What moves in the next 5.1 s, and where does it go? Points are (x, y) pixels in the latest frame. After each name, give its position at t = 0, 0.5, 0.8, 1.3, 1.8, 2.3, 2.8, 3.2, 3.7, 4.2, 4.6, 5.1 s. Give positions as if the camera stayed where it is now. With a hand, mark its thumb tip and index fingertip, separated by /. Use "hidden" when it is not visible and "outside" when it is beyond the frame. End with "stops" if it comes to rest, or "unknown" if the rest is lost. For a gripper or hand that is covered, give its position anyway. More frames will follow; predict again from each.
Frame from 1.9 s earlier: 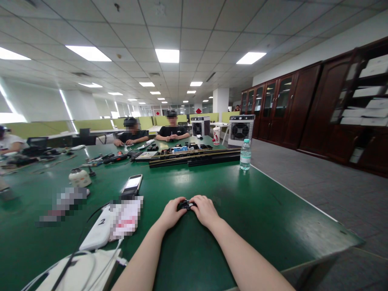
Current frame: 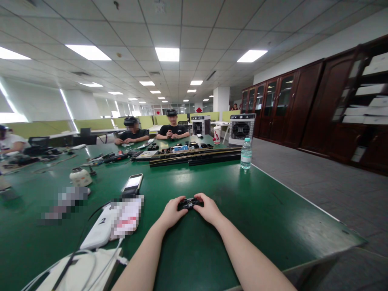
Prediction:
right hand: (195, 207)/(193, 199) (195, 206)/(193, 198) (195, 206)/(193, 198) (194, 206)/(193, 198) (194, 207)/(192, 198) (193, 209)/(190, 201) (193, 209)/(189, 204) (192, 210)/(189, 206) (192, 208)/(188, 204) (193, 204)/(190, 199) (194, 201)/(192, 197) (197, 197)/(196, 191)

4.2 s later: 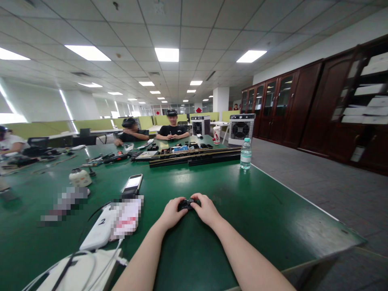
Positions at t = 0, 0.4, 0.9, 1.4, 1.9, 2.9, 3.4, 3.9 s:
small mouse scroll wheel: hidden (193, 197) (196, 194) (198, 192) (198, 192) (199, 191) (198, 191) (196, 193)
right hand: (193, 204)/(190, 199) (194, 201)/(192, 197) (196, 197)/(195, 191) (198, 194)/(197, 190) (198, 193)/(198, 190) (198, 192)/(198, 190) (197, 192)/(198, 190) (195, 195)/(195, 191)

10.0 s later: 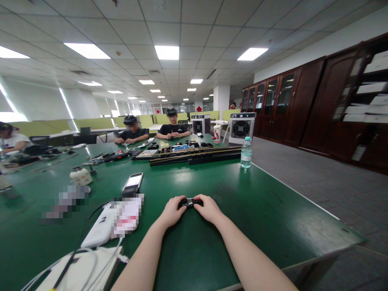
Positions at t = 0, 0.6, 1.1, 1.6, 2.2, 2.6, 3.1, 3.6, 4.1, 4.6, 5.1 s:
right hand: (195, 205)/(192, 200) (196, 205)/(192, 200) (195, 205)/(192, 201) (195, 205)/(192, 201) (195, 205)/(192, 201) (200, 206)/(194, 197) (196, 204)/(193, 194) (194, 207)/(190, 203) (194, 204)/(191, 201) (197, 195)/(197, 192) (200, 190)/(202, 189)

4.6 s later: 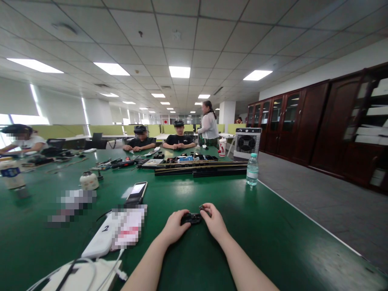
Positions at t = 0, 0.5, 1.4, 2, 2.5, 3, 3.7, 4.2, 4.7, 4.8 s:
right hand: (201, 211)/(201, 208) (204, 205)/(207, 205) (207, 204)/(208, 201) (208, 204)/(208, 201) (207, 204)/(208, 202) (207, 205)/(207, 202) (202, 206)/(204, 203) (198, 215)/(196, 210) (196, 224)/(192, 220) (196, 223)/(192, 219)

